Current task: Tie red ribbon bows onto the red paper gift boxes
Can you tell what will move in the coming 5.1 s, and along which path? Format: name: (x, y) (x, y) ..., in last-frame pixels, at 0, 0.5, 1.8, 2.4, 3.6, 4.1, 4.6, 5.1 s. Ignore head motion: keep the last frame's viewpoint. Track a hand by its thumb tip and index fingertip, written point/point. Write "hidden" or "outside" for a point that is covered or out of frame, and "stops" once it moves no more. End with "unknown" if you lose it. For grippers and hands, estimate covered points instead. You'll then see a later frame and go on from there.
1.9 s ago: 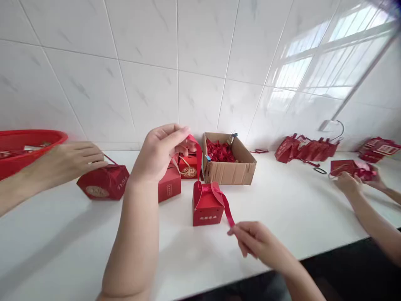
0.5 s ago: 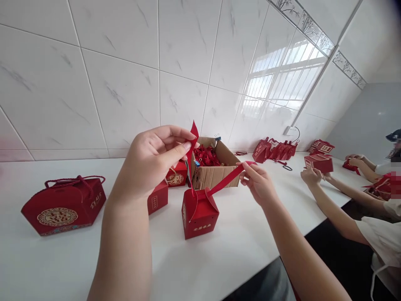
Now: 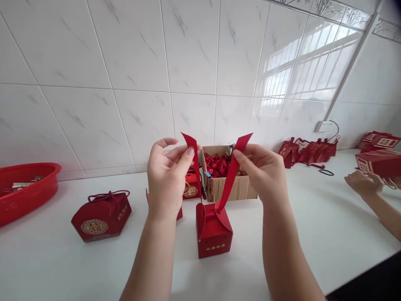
small red paper gift box: (214, 232) (214, 232) (214, 232) (214, 232) (214, 232) (214, 232) (219, 242) (217, 239)
red satin ribbon: (216, 203) (226, 200) (221, 201) (230, 211) (229, 205) (229, 206) (232, 179) (232, 173)
left hand: (196, 148)/(180, 143) (211, 149)/(208, 141) (201, 143)/(197, 141) (207, 145)/(202, 140) (218, 145)/(208, 142) (214, 143)/(204, 144) (237, 153)/(228, 150) (236, 155)/(224, 145)
right hand: (237, 152)/(233, 149) (246, 147)/(246, 155) (253, 150)/(255, 137) (261, 145)/(260, 142) (247, 150)/(250, 140) (246, 150)/(249, 140) (240, 154)/(237, 147) (237, 155)/(229, 159)

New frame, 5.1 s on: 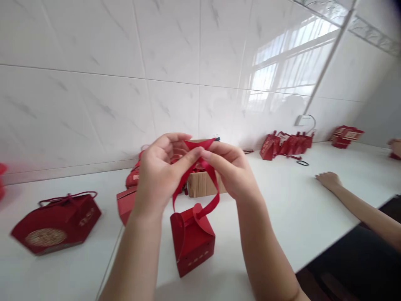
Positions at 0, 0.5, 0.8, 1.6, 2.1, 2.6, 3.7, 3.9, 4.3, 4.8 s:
small red paper gift box: (193, 241) (202, 235) (201, 236) (190, 249) (194, 253) (193, 254) (193, 262) (194, 265) (195, 258) (195, 250)
red satin ribbon: (198, 171) (199, 168) (199, 169) (195, 192) (186, 200) (188, 208) (188, 202) (190, 200) (188, 201) (190, 215)
left hand: (204, 151)/(192, 140) (206, 154)/(188, 148) (202, 156)/(188, 150) (191, 172)/(188, 192) (172, 191)/(182, 193) (185, 212)/(183, 203) (178, 203)/(182, 201) (166, 200)/(167, 201) (128, 211)/(128, 210) (102, 243)/(99, 240)
right hand: (202, 151)/(194, 156) (206, 147)/(198, 163) (207, 150)/(200, 164) (203, 170)/(201, 180) (195, 193)/(207, 205) (192, 205)/(196, 219) (199, 190)/(213, 208) (216, 182)/(227, 201) (243, 178)/(236, 186) (253, 188)/(249, 196)

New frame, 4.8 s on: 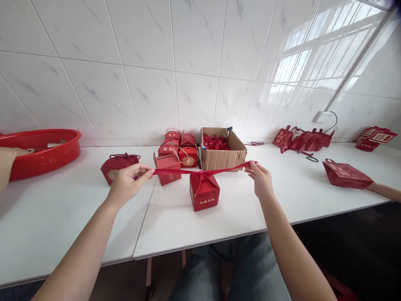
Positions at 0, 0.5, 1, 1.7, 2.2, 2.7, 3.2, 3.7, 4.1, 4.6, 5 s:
small red paper gift box: (204, 192) (203, 192) (205, 194) (210, 192) (212, 193) (213, 195) stops
red satin ribbon: (203, 173) (202, 181) (205, 183) (210, 181) (211, 182) (221, 185) (219, 178) (212, 179) (211, 180) (214, 176) (211, 177)
left hand: (156, 172)/(152, 173) (145, 192)/(144, 195) (149, 187)/(147, 188) (157, 170)/(156, 170) (164, 184)/(162, 182) (213, 189)/(214, 188) (219, 170)/(212, 177) (210, 166)/(207, 172) (206, 174)/(193, 182) (216, 172)/(218, 176) (205, 169)/(210, 165)
right hand: (250, 161)/(247, 167) (256, 180)/(257, 184) (267, 185)/(267, 190) (283, 191)/(280, 197) (254, 184)/(252, 181) (232, 183)/(233, 191) (223, 175)/(218, 172) (214, 176)/(213, 178) (214, 177)/(212, 181) (215, 180)/(212, 185) (216, 178)/(213, 185)

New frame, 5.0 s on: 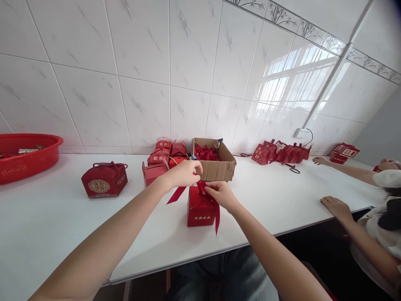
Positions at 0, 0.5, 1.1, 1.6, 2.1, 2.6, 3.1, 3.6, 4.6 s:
small red paper gift box: (202, 208) (202, 208) (200, 209) (199, 209) (199, 210) (198, 211) (197, 210) (195, 213) (195, 212)
left hand: (196, 180)/(201, 176) (217, 156)/(216, 162) (200, 186)/(198, 188) (202, 188)/(199, 187) (201, 189)/(199, 189) (201, 186)/(199, 187) (201, 193)/(201, 194) (198, 193)/(200, 194) (195, 192)/(198, 193)
right hand: (207, 189)/(204, 196) (203, 189)/(203, 198) (203, 187)/(205, 185) (203, 189)/(200, 188) (204, 192)/(199, 193) (201, 189)/(199, 197) (201, 189)/(198, 194) (209, 196)/(208, 191) (209, 192)/(199, 192)

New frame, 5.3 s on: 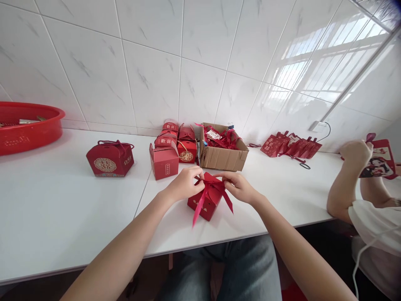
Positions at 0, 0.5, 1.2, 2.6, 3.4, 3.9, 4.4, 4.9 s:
left hand: (201, 183)/(202, 185) (204, 184)/(205, 184) (214, 183)/(200, 187) (213, 184)/(198, 185) (211, 176)/(205, 185) (201, 183)/(205, 186) (204, 180)/(209, 179) (203, 181)/(211, 182)
right hand: (228, 183)/(213, 178) (223, 181)/(216, 180) (222, 185)/(226, 188) (224, 199)/(228, 213) (227, 179)/(224, 182) (222, 186)/(212, 179) (222, 186)/(212, 183) (220, 187)/(211, 180)

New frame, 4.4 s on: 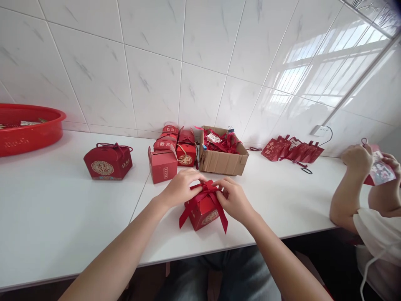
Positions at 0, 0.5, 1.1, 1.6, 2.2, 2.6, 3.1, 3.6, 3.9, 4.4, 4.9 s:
red satin ribbon: (207, 189) (207, 190) (208, 191) (208, 190) (208, 192) (208, 192) (207, 192) (207, 191) (205, 193) (202, 198) (207, 194)
left hand: (203, 185)/(207, 185) (201, 186)/(209, 188) (201, 189)/(206, 188) (203, 187)/(209, 186) (206, 185)/(202, 193) (211, 188)/(202, 195) (208, 179)/(207, 188) (210, 181)/(209, 188) (209, 180)/(208, 189) (211, 184)/(203, 195) (211, 189)/(195, 194)
right hand: (221, 192)/(211, 189) (219, 193)/(210, 186) (219, 193)/(212, 189) (220, 194)/(211, 191) (216, 193)/(210, 189) (213, 195)/(211, 187) (215, 184)/(216, 187) (213, 188)/(213, 184) (209, 185)/(210, 189) (205, 192)/(205, 199) (211, 189)/(213, 189)

